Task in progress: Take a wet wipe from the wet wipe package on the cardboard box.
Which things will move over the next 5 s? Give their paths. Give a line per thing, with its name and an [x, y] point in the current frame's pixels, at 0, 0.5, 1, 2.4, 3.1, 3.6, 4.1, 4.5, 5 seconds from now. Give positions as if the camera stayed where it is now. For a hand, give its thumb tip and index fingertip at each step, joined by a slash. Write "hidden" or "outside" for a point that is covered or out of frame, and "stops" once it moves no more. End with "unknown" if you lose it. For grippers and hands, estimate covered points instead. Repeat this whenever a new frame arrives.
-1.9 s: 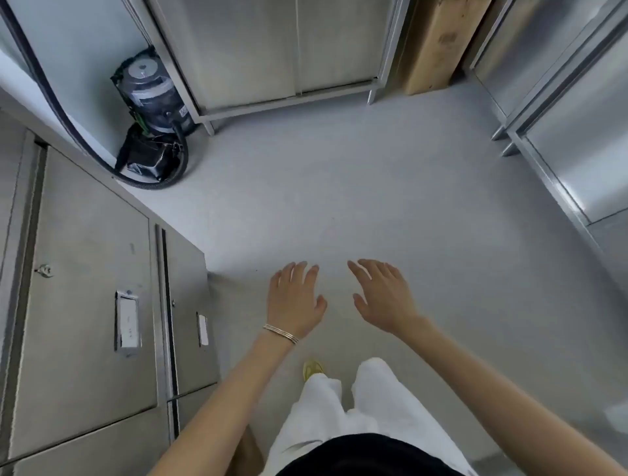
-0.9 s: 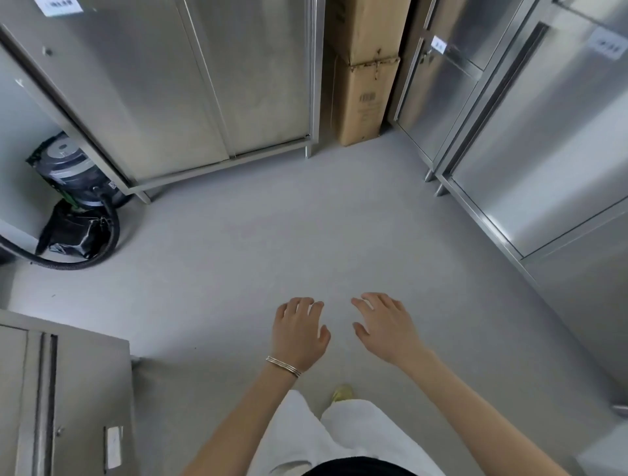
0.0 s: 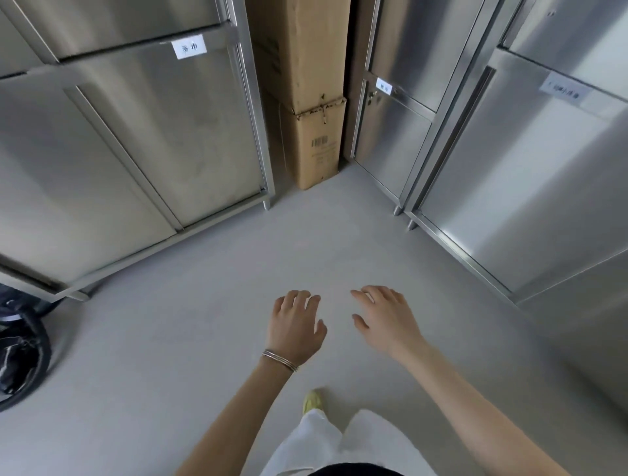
left hand: [316, 339]/[314, 313] [324, 253]/[321, 240] [348, 153]/[344, 145] [325, 33]/[323, 21] outside outside outside outside outside
right hand: [354, 313]/[353, 288] [352, 250]/[351, 234] [369, 146]/[365, 134] [341, 15]/[339, 12] outside outside outside outside outside

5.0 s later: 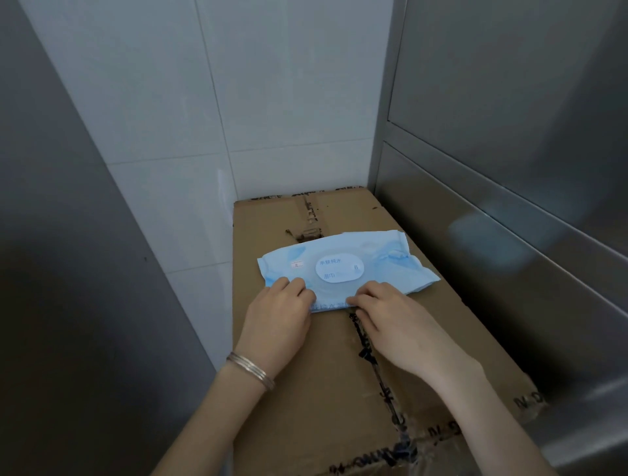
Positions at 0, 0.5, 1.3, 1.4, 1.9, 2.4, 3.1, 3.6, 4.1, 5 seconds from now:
light blue wet wipe package: [341, 268] [351, 330] [354, 337] stops
white wet wipe: hidden hidden hidden hidden hidden hidden hidden hidden [339, 337] [383, 317]
left hand: [308, 301]/[313, 298] [307, 367]/[301, 372] [334, 348]/[312, 292] [333, 347]/[307, 295] [336, 353]/[319, 304] [330, 368]/[321, 304] [332, 366]/[323, 330] [336, 363]/[340, 308] [333, 354]/[318, 320] [336, 352]/[320, 313]
right hand: [353, 302]/[340, 289] [366, 367]/[354, 357] [350, 344]/[346, 315] [353, 336]/[348, 311] [385, 297]/[391, 292] [399, 316]/[383, 326] [357, 326]/[368, 322] [350, 328]/[327, 315] [341, 339]/[344, 339] [424, 294]/[421, 295]

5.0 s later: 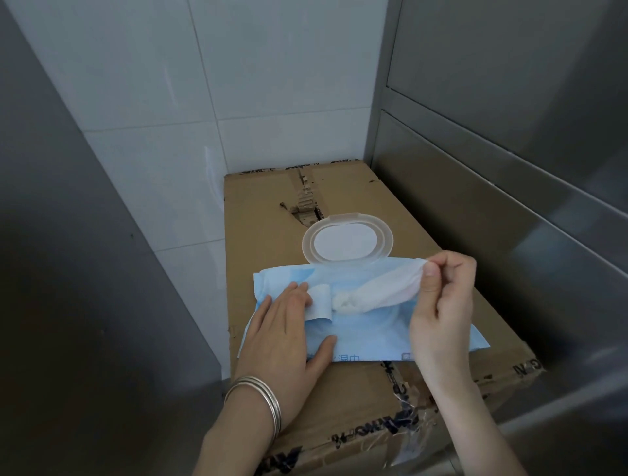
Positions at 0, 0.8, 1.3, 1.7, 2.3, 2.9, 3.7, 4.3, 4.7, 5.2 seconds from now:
light blue wet wipe package: [355, 311] [337, 294] [329, 295] [330, 296] [332, 292] [329, 297] stops
white wet wipe: [385, 289] [403, 299] [375, 268] [392, 253] [413, 232] [361, 254] [334, 311] [338, 297] [335, 290] [338, 292]
left hand: [336, 325]/[319, 287] [303, 309]/[294, 255] [307, 314]/[347, 278] [314, 321]/[345, 305] [330, 321]/[340, 298] [317, 309]/[326, 308] [319, 310]/[323, 289] [320, 313]/[325, 305] [291, 303]/[303, 302] [303, 316]/[309, 299]
right hand: [427, 265]/[424, 265] [455, 250]/[463, 246] [368, 286]/[371, 266] [410, 251]/[415, 245] [434, 231]/[439, 217] [387, 246]/[392, 230] [351, 294]/[345, 286] [356, 274]/[359, 272] [328, 287]/[338, 267] [331, 293]/[331, 277]

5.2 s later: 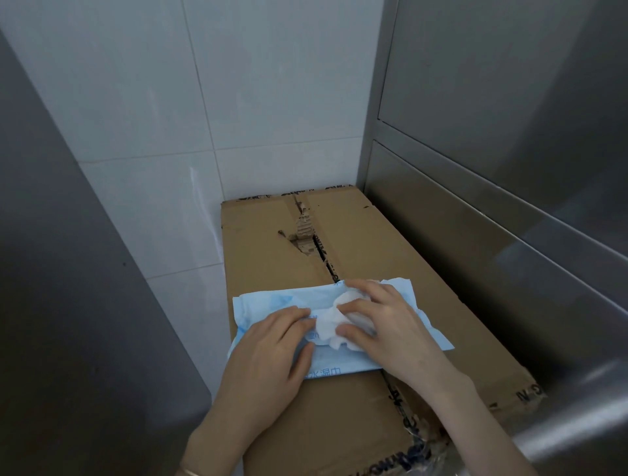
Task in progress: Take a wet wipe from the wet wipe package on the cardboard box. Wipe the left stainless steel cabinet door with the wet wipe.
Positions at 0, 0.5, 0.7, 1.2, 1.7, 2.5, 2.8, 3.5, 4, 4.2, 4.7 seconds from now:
white wet wipe: [342, 321] [367, 336] [372, 339] outside outside hidden hidden hidden hidden hidden hidden
left hand: [309, 348]/[314, 330] [309, 364]/[316, 341] [320, 356]/[323, 329] outside unknown
right hand: [336, 323]/[334, 306] [351, 342]/[345, 328] [363, 340]/[354, 316] outside unknown

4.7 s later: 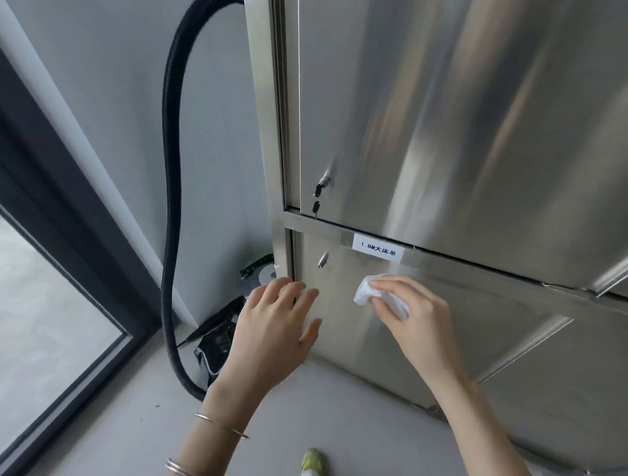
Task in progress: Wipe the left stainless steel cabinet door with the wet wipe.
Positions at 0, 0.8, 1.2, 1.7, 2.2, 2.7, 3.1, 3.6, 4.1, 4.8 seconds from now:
white wet wipe: [376, 292] outside outside outside outside outside outside outside outside outside
left hand: [311, 322]/[309, 297] [258, 21]/outside outside outside outside outside outside outside outside outside
right hand: [378, 299]/[373, 286] [308, 8]/outside outside outside outside outside outside outside outside outside

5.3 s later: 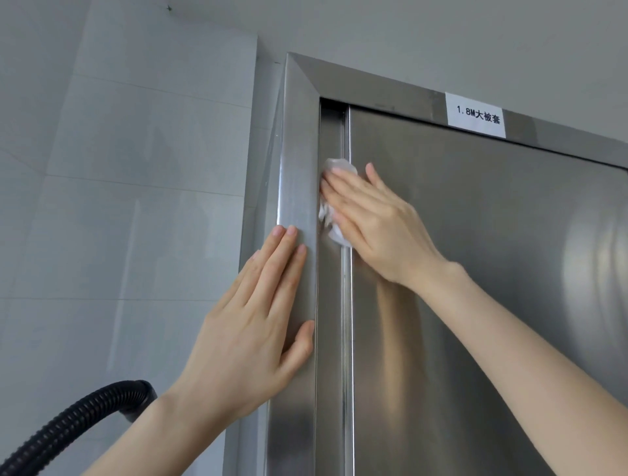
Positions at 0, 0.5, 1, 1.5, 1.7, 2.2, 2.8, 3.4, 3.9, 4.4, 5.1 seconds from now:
white wet wipe: [336, 200] [337, 259] [335, 334] [336, 431] [334, 397] outside outside outside outside outside outside
left hand: [306, 314]/[296, 247] [303, 343]/[292, 273] [297, 401]/[291, 324] [294, 472]/[289, 383] outside/[286, 435] outside outside outside outside outside outside
right hand: [338, 208]/[328, 184] [334, 261]/[328, 242] [331, 337]/[326, 311] [331, 427]/[324, 402] [332, 401]/[326, 376] outside outside outside outside outside outside

